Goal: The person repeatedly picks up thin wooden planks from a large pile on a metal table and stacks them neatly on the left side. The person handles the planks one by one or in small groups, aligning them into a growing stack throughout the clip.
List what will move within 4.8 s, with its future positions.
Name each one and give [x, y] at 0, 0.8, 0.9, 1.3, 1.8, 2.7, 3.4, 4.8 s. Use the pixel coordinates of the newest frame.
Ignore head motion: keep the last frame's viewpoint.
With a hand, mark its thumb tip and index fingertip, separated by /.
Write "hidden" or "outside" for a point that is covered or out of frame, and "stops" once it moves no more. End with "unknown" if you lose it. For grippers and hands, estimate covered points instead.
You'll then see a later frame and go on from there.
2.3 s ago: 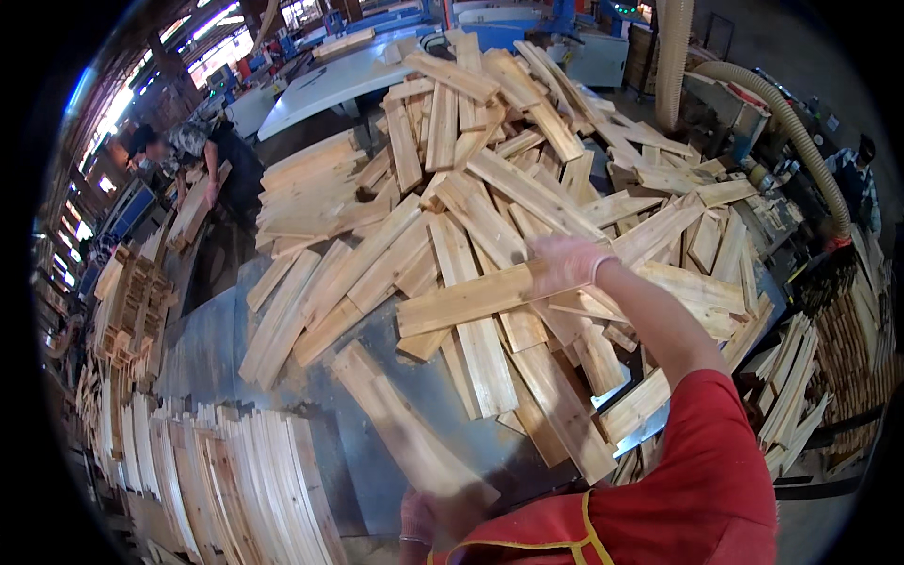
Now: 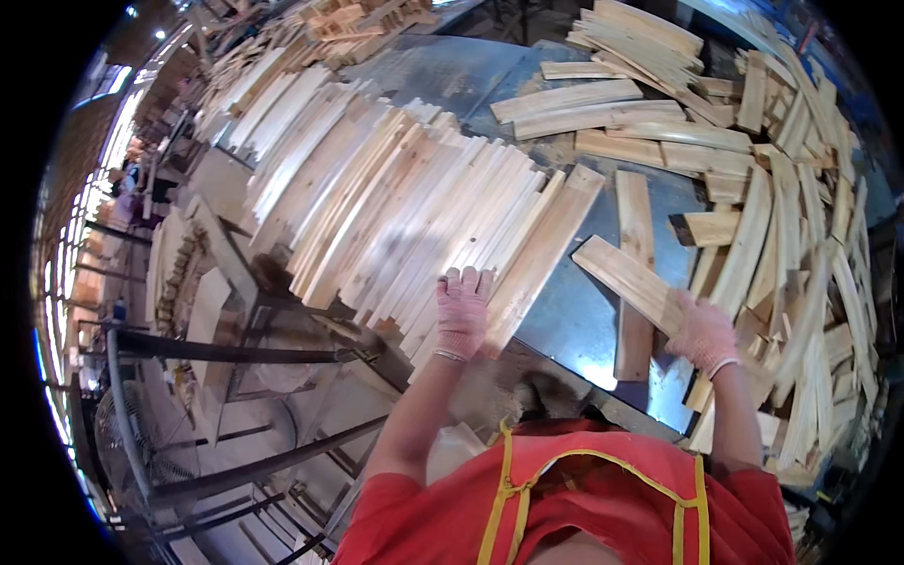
pale wooden plank: [544, 261] [475, 226] [429, 202] hidden hidden hidden hidden hidden
tan wooden plank: [634, 268] [634, 268] [634, 268] [634, 268] [634, 268] [634, 268] [634, 268] [531, 212]
knotty pinkish plank: [657, 299] [544, 267] [544, 267] [544, 267] [534, 250] [522, 252] hidden hidden
pale knotty plank: hidden [594, 281] [584, 278] [506, 261] hidden hidden hidden hidden
yellowish wooden plank: hidden hidden hidden hidden [775, 326] [625, 310] [519, 271] hidden
grain-streaked wooden plank: hidden hidden hidden hidden [797, 408] [797, 408] [747, 413] hidden
left hand: [483, 299]/[483, 273] [423, 289]/[437, 259] [385, 268]/[395, 242] [430, 290]/[431, 260] [507, 342]/[497, 292] [465, 338]/[468, 302] [594, 340]/[591, 303] [501, 326]/[479, 272]
right hand: [678, 341]/[687, 289] [603, 289]/[596, 281] [587, 286]/[581, 277] [487, 304]/[499, 290] [739, 392]/[775, 369] [614, 343]/[612, 317] [730, 428]/[759, 390] [535, 292]/[520, 293]

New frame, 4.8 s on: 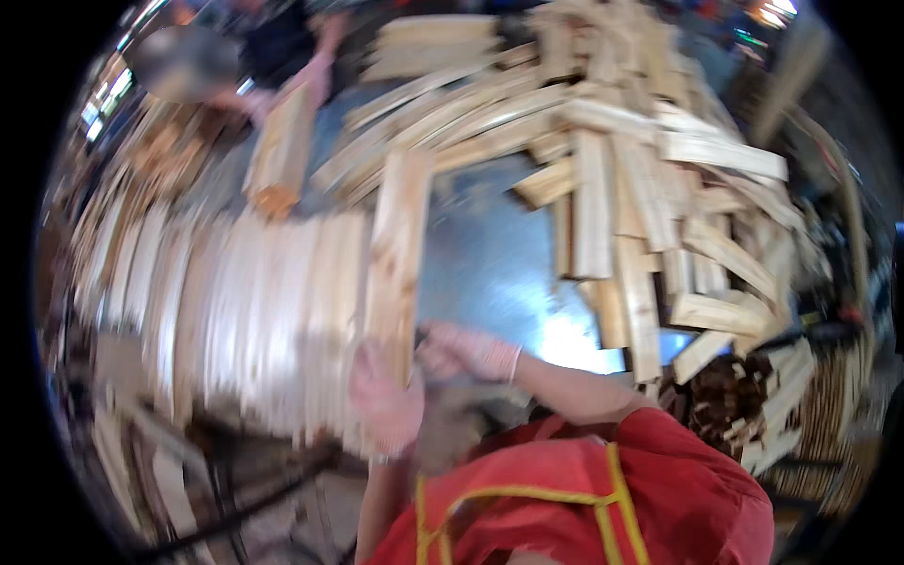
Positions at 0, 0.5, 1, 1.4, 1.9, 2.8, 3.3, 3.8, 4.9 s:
pair of pale planks: hidden [671, 154] [596, 205] [523, 279] [470, 318] [444, 314] [444, 314] [444, 314] hidden
long pale plank: [691, 137] [691, 137] [691, 137] [691, 137] [691, 137] [618, 119] [555, 264] [451, 306] hidden
light wooden plank: hidden hidden hidden [651, 187] [651, 187] [651, 187] [634, 167] [575, 233] [798, 390]
whitish wooden plank: hidden hidden [695, 231] [695, 231] [695, 231] [695, 231] [695, 231] [695, 231] [670, 258]
left hand: [421, 375]/[376, 338] [533, 384]/[516, 333] [572, 357]/[553, 323] [525, 329]/[533, 323] [458, 375]/[458, 368] [511, 370]/[488, 337] [559, 324]/[558, 311] [438, 386]/[424, 364] [689, 295]/[683, 276]
right hand: [434, 331]/[422, 338] [679, 108]/[687, 95] [643, 245]/[638, 201] [556, 328]/[548, 320] [484, 316]/[467, 325] [654, 173]/[659, 149] [634, 204]/[650, 177] [573, 292]/[593, 255] [775, 398]/[785, 395]

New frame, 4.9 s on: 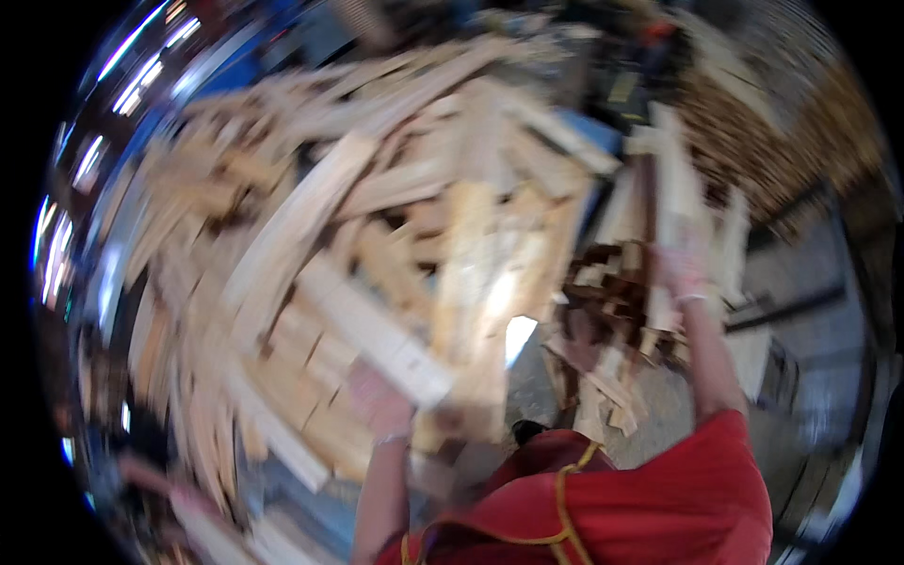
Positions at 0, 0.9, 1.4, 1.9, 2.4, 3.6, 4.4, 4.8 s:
whitish wooden plank: [374, 328] [397, 342] [338, 522] hidden hidden hidden hidden hidden
bundle of wooden planks: outside outside outside [332, 558] [321, 557] [302, 539] [338, 504] [331, 536]
thin wooden plank: hidden hidden hidden hidden hidden [272, 559] outside outside
left hand: [402, 368]/[380, 359] outside outside outside [353, 563]/outside outside outside outside
right hand: [655, 259]/[667, 232] [361, 431]/[347, 414] [349, 556]/[350, 549] [322, 539]/[321, 514] [284, 534]/[257, 517] [302, 488]/[304, 462] [374, 505]/[377, 492] [347, 538]/[358, 501]

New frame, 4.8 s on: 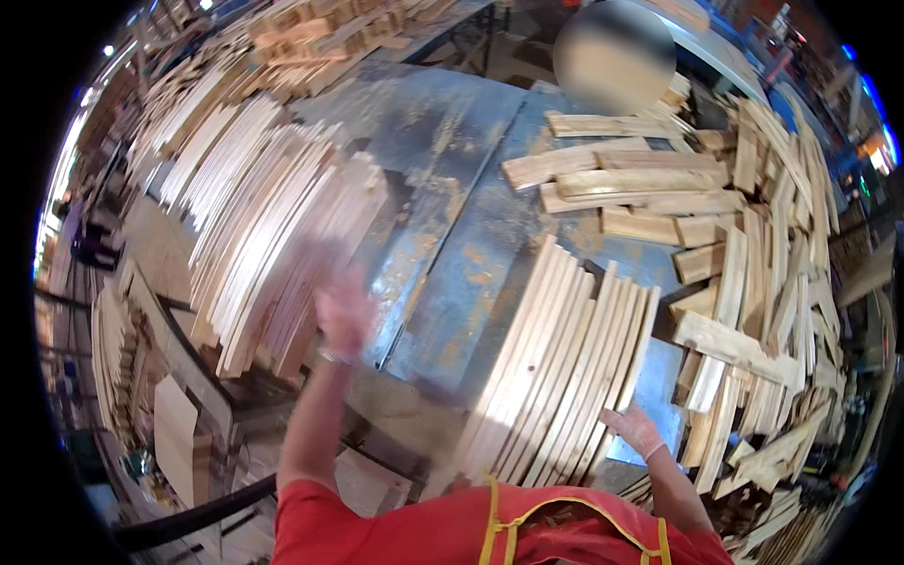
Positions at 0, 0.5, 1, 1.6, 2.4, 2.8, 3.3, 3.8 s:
bundle of wooden planks: [572, 381] [565, 356] [655, 238] [490, 325] [388, 305] [384, 309] [389, 302] [384, 298]
brown-streaked plank: hidden hidden hidden hidden hidden hidden [328, 279] [303, 249]
left hand: [377, 296]/[351, 268] [549, 368]/[518, 338] [622, 320]/[574, 202] [415, 348]/[420, 312] [323, 367]/[319, 360] [325, 381]/[335, 388] [270, 297]/[317, 304] [272, 312]/[267, 279]
right hand: [602, 413]/[627, 405] [597, 397]/[590, 391] [676, 321]/[674, 294] [545, 379]/[542, 356] [428, 308]/[440, 298] [417, 347]/[421, 344] [408, 352]/[411, 346] [500, 393]/[509, 378]

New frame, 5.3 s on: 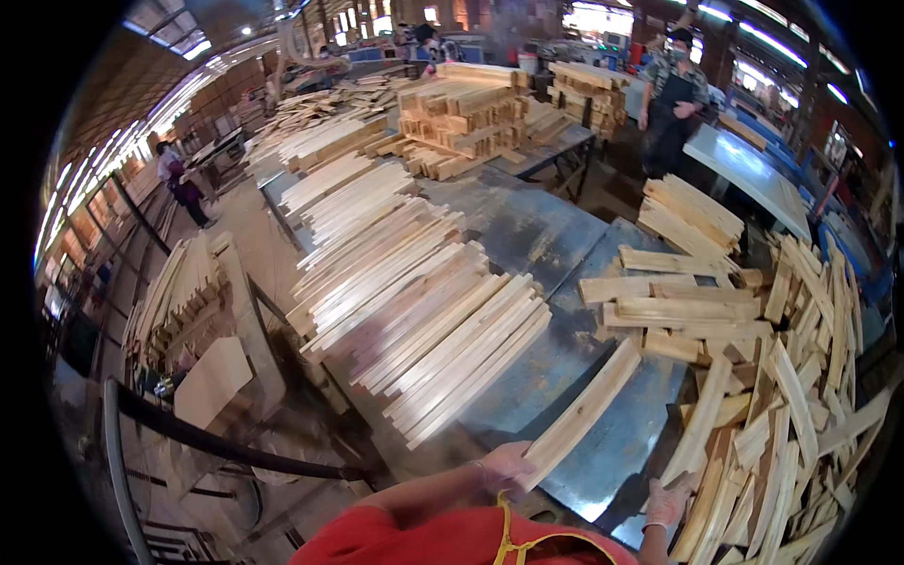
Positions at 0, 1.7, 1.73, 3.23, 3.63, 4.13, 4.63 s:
pale wooden plank: [581, 414] [377, 300] [378, 297] hidden hidden hidden hidden
pale knotty plank: [696, 424] [596, 423] [597, 424] [574, 416] [491, 370] hidden hidden
tan wooden plank: hidden hidden hidden [644, 440] [500, 378] hidden hidden
left hand: [539, 468]/[537, 459] [380, 336]/[382, 321] [368, 334]/[369, 316] [563, 436]/[566, 435] [472, 429]/[462, 391] [520, 454]/[518, 424] [546, 450]/[534, 425]
right hand: [653, 486]/[696, 475] [578, 447]/[612, 428] [572, 442]/[611, 423] [655, 434]/[644, 433] [483, 397]/[477, 401] [657, 352]/[653, 354] [649, 312]/[649, 318]

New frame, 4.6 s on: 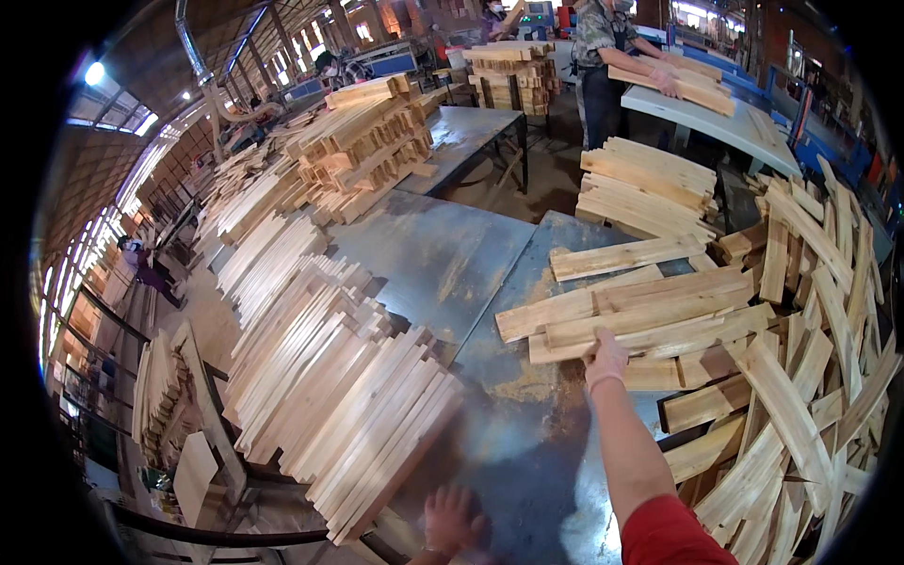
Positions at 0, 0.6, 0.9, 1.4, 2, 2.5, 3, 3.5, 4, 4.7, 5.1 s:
yellowish wooden plank: [636, 322] [593, 475] [581, 480] [356, 401] [319, 433] [319, 433] [319, 433] [319, 433] [319, 433] hidden hidden
knotty wooden plank: [664, 294] [618, 450] [614, 457] [614, 483] [504, 481] [530, 490] [540, 492] [530, 483] [407, 470] hidden hidden
long pale plank: [788, 417] [788, 417] [788, 417] [788, 417] [788, 417] [788, 417] [781, 391] [586, 506] [477, 492] hidden hidden
light wooden plank: hidden hidden hidden hidden hidden hidden hidden hidden [712, 507] [712, 507] [699, 481]
tan wooden plank: hidden hidden hidden hidden hidden hidden hidden hidden hidden [694, 538] [688, 499]
left hand: [486, 519]/[469, 493] [470, 517]/[462, 493] [455, 554]/[455, 523] [326, 444]/[320, 428] [425, 526]/[418, 486] [474, 550]/[503, 549] [472, 538]/[505, 548] outside/[486, 543] [426, 549]/[409, 510] [566, 518]/[561, 470] [622, 516]/[610, 482]
right hand: [601, 332]/[604, 336] [594, 530]/[627, 505] [595, 541]/[627, 511] [565, 505]/[601, 472] [576, 530]/[599, 514] [635, 539]/[642, 521] [773, 467]/[788, 439] [549, 549]/[556, 532] [459, 502]/[470, 493] outside/[687, 552] [661, 516]/[693, 484]

